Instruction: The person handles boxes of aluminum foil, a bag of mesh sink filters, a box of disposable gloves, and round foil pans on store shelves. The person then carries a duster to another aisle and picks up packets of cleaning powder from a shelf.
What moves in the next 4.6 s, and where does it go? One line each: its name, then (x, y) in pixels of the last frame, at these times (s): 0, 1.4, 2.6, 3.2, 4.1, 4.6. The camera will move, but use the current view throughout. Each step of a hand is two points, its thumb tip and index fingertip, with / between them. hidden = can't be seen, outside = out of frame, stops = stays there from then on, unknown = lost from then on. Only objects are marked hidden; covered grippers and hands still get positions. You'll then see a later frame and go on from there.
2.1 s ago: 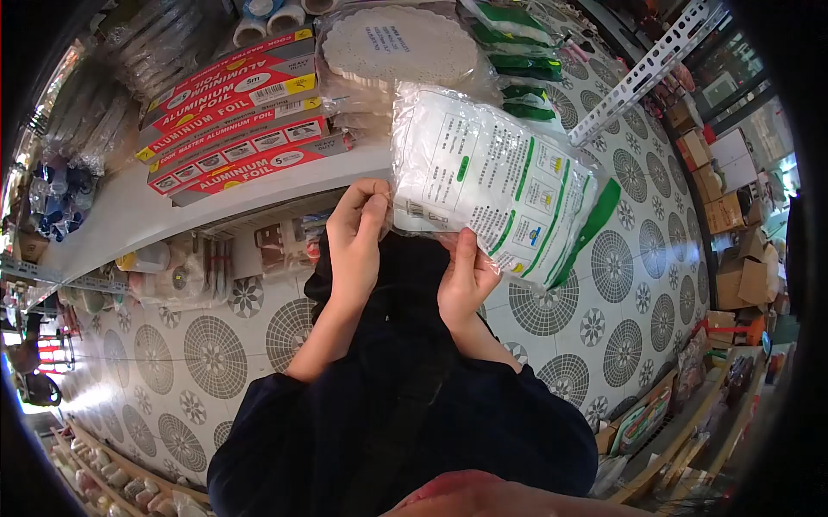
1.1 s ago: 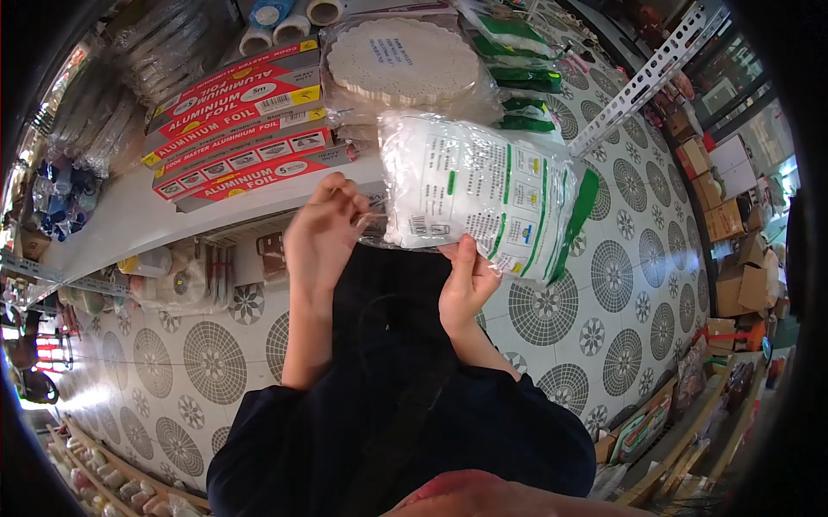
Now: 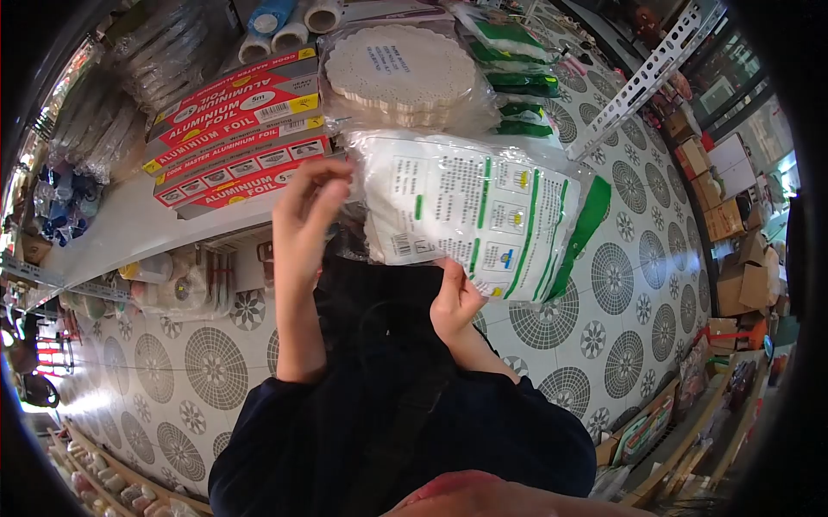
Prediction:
green and white bag of mesh sink filters: (475, 213) (444, 187) (451, 192) (460, 193) (445, 80) (445, 80)
white mesh sink filter: hidden hidden (348, 160) (343, 156) (374, 173) (420, 180)
small wad of white mesh sink filters: hidden hidden (347, 180) (342, 177) (363, 205) (343, 191)
left hand: (341, 182)/(344, 173) (361, 185)/(355, 166) (324, 187)/(331, 172) (321, 183)/(321, 172) (348, 212)/(345, 203) (318, 197)/(321, 192)
right hand: (449, 262)/(454, 243) (467, 237)/(459, 214) (484, 212)/(458, 187) (494, 214)/(467, 187) (386, 176)/(391, 162) (444, 165)/(440, 166)

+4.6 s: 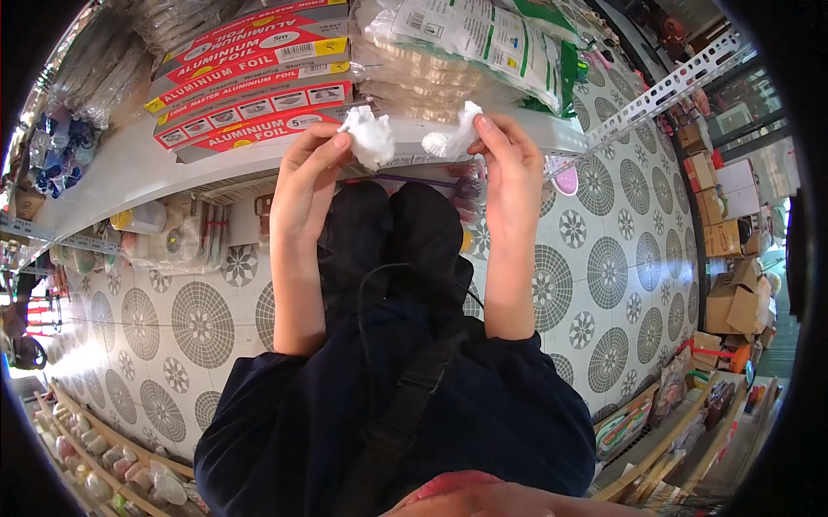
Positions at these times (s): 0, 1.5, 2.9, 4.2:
white mesh sink filter: (453, 134) (538, 110) (483, 142) (416, 157)
small wad of white mesh sink filters: (369, 136) (397, 9) hidden hidden
left hand: (340, 139)/(344, 134) outside/(402, 7) (387, 143)/(389, 141) (372, 134)/(379, 149)
right hand: (481, 122)/(475, 123) (558, 112)/(555, 107) (511, 142)/(502, 136) (453, 160)/(463, 138)

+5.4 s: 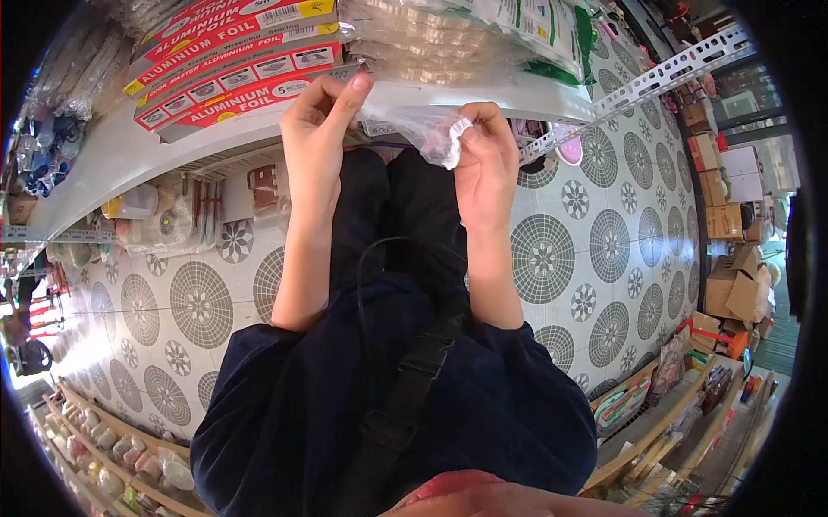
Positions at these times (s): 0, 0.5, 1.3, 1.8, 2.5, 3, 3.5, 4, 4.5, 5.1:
green and white bag of mesh sink filters: (515, 18) (515, 18) (515, 18) (515, 18) (515, 18) (515, 18) (515, 18) (515, 3) (469, 142) (444, 163)
white mesh sink filter: (420, 131) (447, 126) (435, 120) (438, 121) (417, 109) (365, 10) outside hidden hidden hidden
left hand: (358, 81)/(360, 106) (408, 108)/(417, 100) (363, 97)/(373, 95) (410, 111)/(414, 101) (364, 102)/(368, 89) (386, 29)/(373, 13) outside outside (374, 242)/(380, 212) (365, 278)/(368, 245)
right hand: (471, 129)/(458, 117) (468, 126)/(450, 110) (489, 124)/(485, 109) (465, 129)/(466, 110) (481, 121)/(490, 103) (468, 127)/(472, 110) (559, 124)/(561, 112) (568, 58)/(564, 54) (541, 142)/(549, 102) (527, 162)/(537, 115)

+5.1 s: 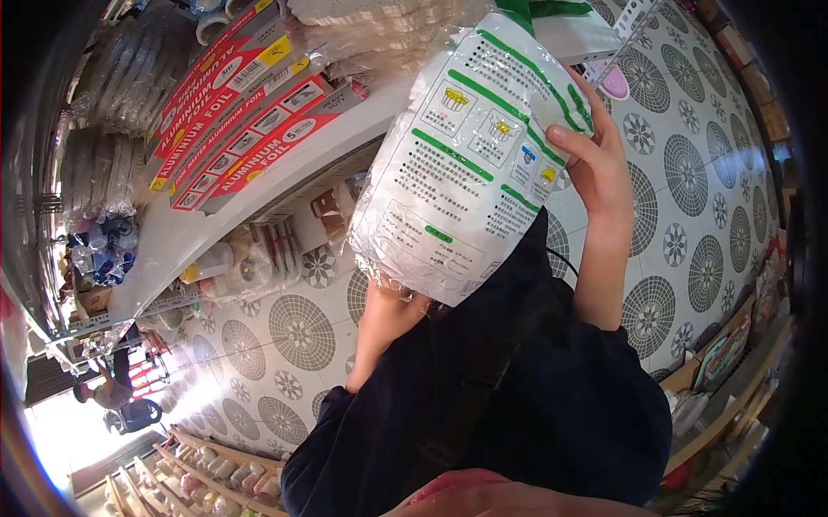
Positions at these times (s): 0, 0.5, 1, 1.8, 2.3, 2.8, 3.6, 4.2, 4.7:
green and white bag of mesh sink filters: (463, 162) (458, 159) (456, 165) (452, 168) (460, 159) (463, 142) (474, 119) stops
left hand: (430, 292)/(423, 260) (428, 291)/(421, 259) (426, 280)/(413, 246) (436, 213)/(411, 176) (425, 226)/(397, 188) (423, 216)/(390, 178) (382, 217)/(368, 191) (388, 218)/(361, 191) (382, 208)/(363, 187)
right hand: (553, 130)/(549, 67) (553, 129)/(540, 67) (543, 132)/(531, 71) (527, 135)/(520, 73) (528, 131)/(522, 75) (535, 120)/(530, 69) (549, 103)/(538, 64) (547, 102)/(536, 67) (538, 108)/(537, 66)

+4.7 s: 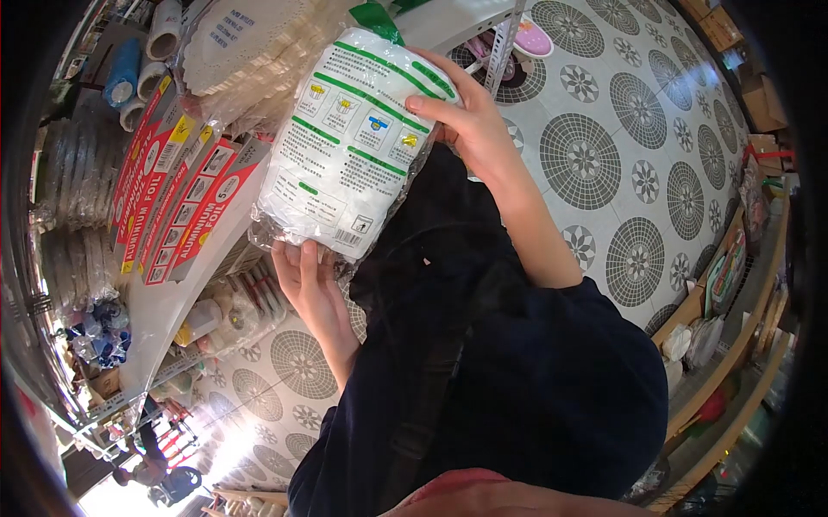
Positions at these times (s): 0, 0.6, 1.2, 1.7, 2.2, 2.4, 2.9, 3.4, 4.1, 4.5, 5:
green and white bag of mesh sink filters: (352, 142) (347, 145) (345, 145) (336, 160) (322, 167) (323, 200) (382, 203) (376, 197) (364, 188) (328, 183) (319, 239)
left hand: (304, 243)/(287, 227) (307, 241)/(290, 233) (302, 241)/(287, 232) (299, 256)/(281, 235) (279, 251)/(265, 243) (277, 237)/(267, 224) (325, 185)/(325, 150) (322, 184)/(326, 154) (341, 188)/(336, 152) (262, 189)/(278, 144) (170, 268)/(159, 220)
right hand: (412, 104)/(408, 60) (407, 108)/(404, 58) (407, 112)/(405, 56) (409, 103)/(406, 61) (410, 101)/(412, 64) (410, 99)/(423, 47) (408, 129)/(390, 122) (422, 125)/(404, 123) (410, 153)/(379, 136) (419, 209)/(357, 116) (446, 108)/(394, 113)

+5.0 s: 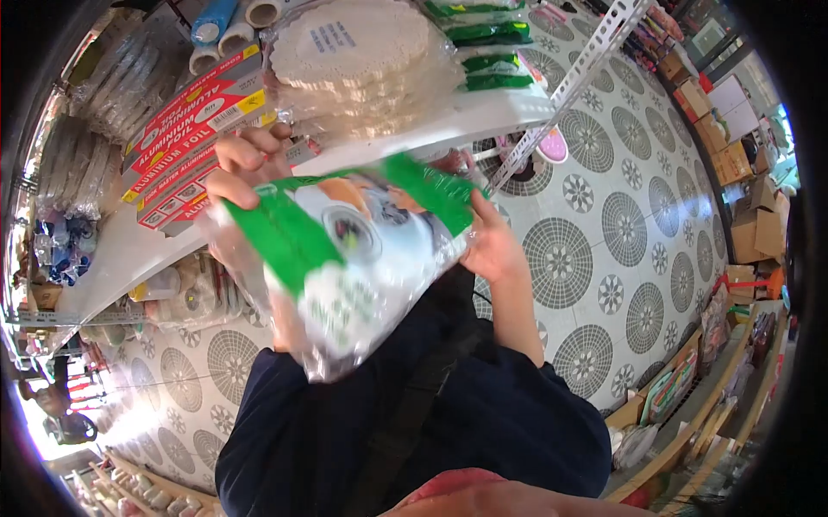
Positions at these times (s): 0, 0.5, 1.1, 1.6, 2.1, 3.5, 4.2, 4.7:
green and white bag of mesh sink filters: (356, 252) (425, 163) (425, 169) (418, 168) (375, 142) outside outside outside
left hand: (221, 217)/(234, 171) (366, 236)/(365, 203) (382, 249)/(375, 209) (385, 250)/(369, 206) (365, 236)/(345, 191) (234, 260)/(228, 219) (236, 260)/(230, 227) (232, 254)/(230, 225)
right hand: (479, 189)/(437, 177) (508, 126)/(506, 102) (500, 132)/(492, 111) (493, 139)/(484, 125) (401, 191)/(397, 163) outside outside outside

